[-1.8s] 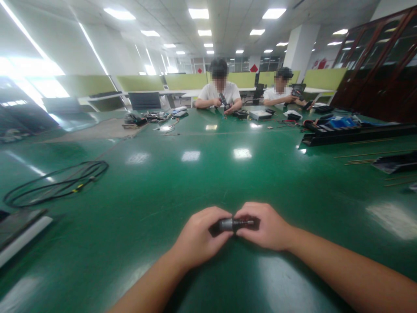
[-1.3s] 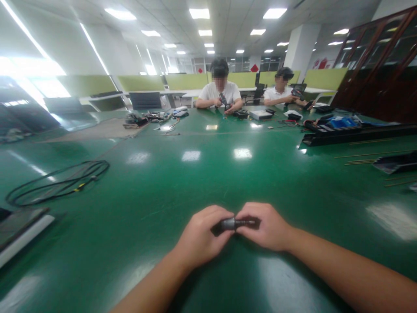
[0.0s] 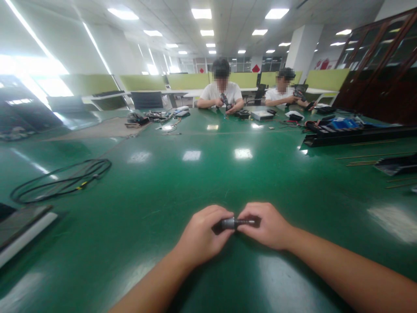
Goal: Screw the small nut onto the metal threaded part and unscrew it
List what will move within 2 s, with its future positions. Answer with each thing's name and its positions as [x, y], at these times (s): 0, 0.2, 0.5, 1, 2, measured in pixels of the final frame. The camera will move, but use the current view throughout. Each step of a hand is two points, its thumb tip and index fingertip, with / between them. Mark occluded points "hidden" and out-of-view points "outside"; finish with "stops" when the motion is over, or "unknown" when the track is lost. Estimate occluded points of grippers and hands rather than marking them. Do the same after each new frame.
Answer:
metal threaded part: [233, 223] [232, 223] [231, 222] [230, 221] [227, 217]
small nut: [239, 223] [240, 222] [240, 221] [242, 219] [244, 216]
left hand: [231, 229]/[234, 220] [230, 228]/[234, 220] [230, 227]/[233, 219] [229, 226]/[232, 217] [224, 223]/[228, 214]

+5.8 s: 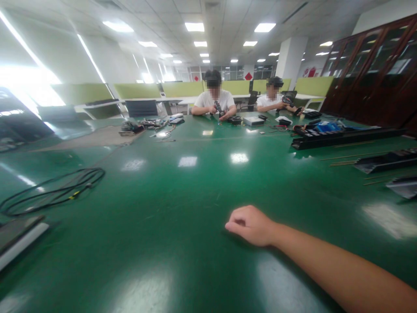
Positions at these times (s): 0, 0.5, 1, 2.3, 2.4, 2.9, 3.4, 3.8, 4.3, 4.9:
metal threaded part: hidden hidden [154, 239] [209, 218] [209, 220] [210, 221] [214, 222] [216, 224] [219, 225] [220, 228]
small nut: hidden hidden hidden hidden hidden hidden hidden [234, 221] [228, 226] [227, 227]
right hand: [226, 227]/[233, 233] [226, 229]/[231, 233] [227, 233]/[232, 234] [229, 238]/[230, 231] [230, 237]/[230, 231] [230, 237]/[230, 232] [230, 236]/[231, 233] [230, 238]/[228, 228] [230, 236]/[225, 224] [230, 233]/[225, 230]

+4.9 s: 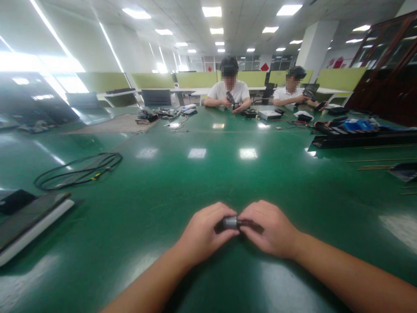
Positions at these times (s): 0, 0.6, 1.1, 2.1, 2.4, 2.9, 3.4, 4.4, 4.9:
metal threaded part: [234, 223] [234, 221] [235, 222] [232, 220] [231, 219] [229, 216] [226, 214] [174, 194] hidden
small nut: [241, 223] [241, 222] [242, 222] [244, 221] [245, 220] stops
left hand: [238, 232]/[237, 220] [237, 230]/[236, 218] [235, 229]/[236, 218] [232, 226]/[234, 215] [231, 225]/[233, 214] [229, 223]/[230, 212] [225, 220]/[227, 209] [185, 204]/[179, 195] unknown
right hand: [244, 229]/[239, 225] [245, 228]/[240, 224] [244, 228]/[241, 225] [243, 226]/[243, 223] stops

